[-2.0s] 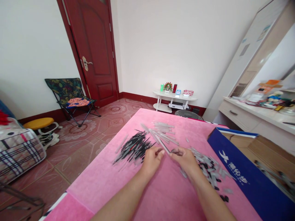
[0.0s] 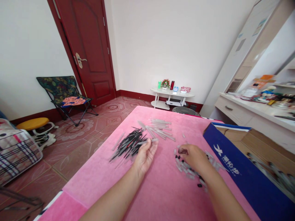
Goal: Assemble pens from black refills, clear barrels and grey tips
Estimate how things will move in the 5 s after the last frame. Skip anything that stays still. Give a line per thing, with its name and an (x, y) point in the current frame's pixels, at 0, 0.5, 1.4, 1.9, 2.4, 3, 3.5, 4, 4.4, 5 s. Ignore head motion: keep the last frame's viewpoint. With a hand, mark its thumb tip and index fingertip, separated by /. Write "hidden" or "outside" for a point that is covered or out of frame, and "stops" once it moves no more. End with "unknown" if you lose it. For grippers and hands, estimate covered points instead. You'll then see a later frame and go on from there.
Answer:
clear pen barrel: (148, 141) (150, 142) (152, 143) (151, 143) (151, 143) stops
small black end plug: hidden (175, 143) (171, 144) (170, 143) (167, 145) (167, 145) (167, 145) (166, 146) (163, 149) (158, 153)
left hand: (150, 141)/(151, 140) (153, 142)/(154, 141) (155, 143)/(157, 142) (155, 143)/(156, 142) (155, 143)/(156, 142) (156, 143)/(156, 143) (156, 144)/(156, 142) (157, 145)/(157, 143) stops
right hand: (183, 155)/(180, 154) (176, 147)/(174, 145) (172, 145)/(169, 143) (171, 145)/(170, 143) (168, 146)/(168, 144) (168, 147)/(167, 145) (169, 146)/(168, 147) (168, 146)/(169, 151) (168, 146)/(169, 155) (166, 149)/(169, 156)

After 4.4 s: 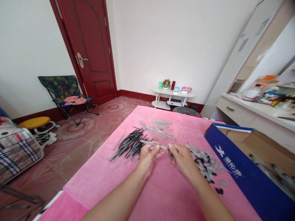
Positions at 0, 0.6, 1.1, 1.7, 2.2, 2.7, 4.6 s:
clear pen barrel: (154, 145) (154, 145) (157, 144) (165, 146) (167, 147) (169, 149) hidden
small black end plug: (164, 149) (159, 153) (155, 156) hidden hidden hidden hidden
left hand: (160, 145)/(159, 144) (159, 145)/(158, 145) (157, 144)/(162, 142) (163, 148)/(165, 151) (164, 149)/(166, 148) (166, 152)/(168, 151) (159, 145)/(163, 147)
right hand: (170, 146)/(170, 155) (168, 149)/(170, 157) (184, 149)/(182, 148) (186, 149)/(184, 149) (184, 146)/(182, 146) (181, 145)/(178, 146) (236, 155)/(245, 155)

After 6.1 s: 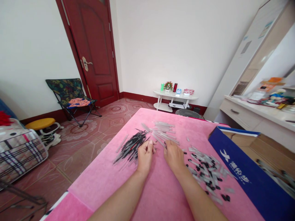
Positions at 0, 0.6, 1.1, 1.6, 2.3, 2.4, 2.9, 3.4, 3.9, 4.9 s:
clear pen barrel: (160, 142) (150, 144) (133, 135) (133, 135) (150, 142) (150, 142) (150, 143) (153, 144) (143, 137) (158, 145)
black pen refill: hidden hidden (148, 160) (149, 160) (179, 137) (179, 138) (178, 138) (160, 142) hidden hidden
left hand: (153, 142)/(156, 146) (145, 137)/(148, 137) (137, 134)/(141, 135) (136, 134)/(139, 135) (148, 139)/(150, 140) (148, 139)/(149, 140) (149, 140)/(149, 140) (152, 143)/(152, 143) (141, 137)/(144, 136) (156, 145)/(157, 144)
right hand: (168, 148)/(166, 146) (157, 153)/(154, 150) (151, 159)/(147, 159) (155, 160)/(151, 161) (179, 139)/(179, 137) (178, 140)/(178, 138) (177, 141)/(177, 139) (177, 138)/(175, 134) (186, 153)/(185, 154) (183, 159)/(185, 160)

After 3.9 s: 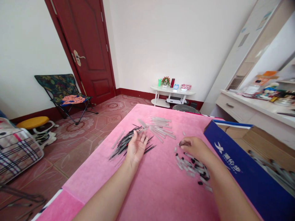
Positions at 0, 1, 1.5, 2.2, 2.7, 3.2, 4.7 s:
clear pen barrel: (138, 133) (153, 140) stops
left hand: (137, 132)/(139, 132) (152, 140)/(153, 139) stops
right hand: (182, 147)/(181, 148) (179, 153)/(180, 153) (170, 140)/(170, 141) (173, 136)/(173, 140) (170, 141)/(168, 139) (169, 141)/(168, 140) (167, 141)/(167, 141)

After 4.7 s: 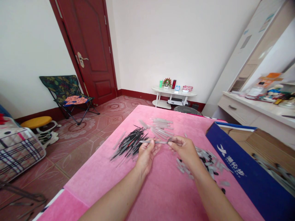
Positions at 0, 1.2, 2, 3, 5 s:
clear pen barrel: (154, 142) (154, 142) (155, 143) (161, 145) (202, 134)
small black end plug: (168, 143) (168, 143) (167, 147) hidden (188, 144)
translucent grey pen cap: hidden hidden hidden (177, 151) (218, 121)
left hand: (154, 141)/(154, 140) (154, 142)/(154, 140) (154, 142)/(154, 141) (161, 145)/(165, 150) (159, 145)/(166, 145)
right hand: (169, 143)/(169, 143) (169, 142)/(169, 148) (171, 139)/(173, 153) (179, 150)/(180, 150) (217, 125)/(222, 116)

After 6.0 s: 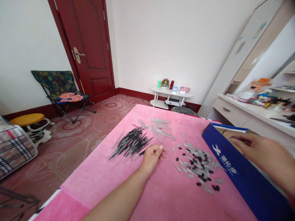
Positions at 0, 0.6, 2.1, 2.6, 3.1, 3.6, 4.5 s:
clear pen barrel: hidden (156, 134) (130, 128) (133, 131) (146, 136) (149, 138) (148, 136)
black pen refill: hidden hidden (155, 146) (163, 146) (176, 134) (176, 135) hidden
left hand: (162, 146)/(166, 152) (157, 142)/(161, 146) (134, 128)/(134, 127) (135, 129)/(134, 129) (148, 135)/(147, 134) (151, 138)/(150, 137) (147, 137)/(147, 136)
right hand: (217, 143)/(217, 141) (162, 141)/(159, 140) (160, 149)/(157, 149) (168, 143)/(167, 140) (183, 135)/(184, 134) (182, 136)/(182, 134) (182, 151)/(181, 152)

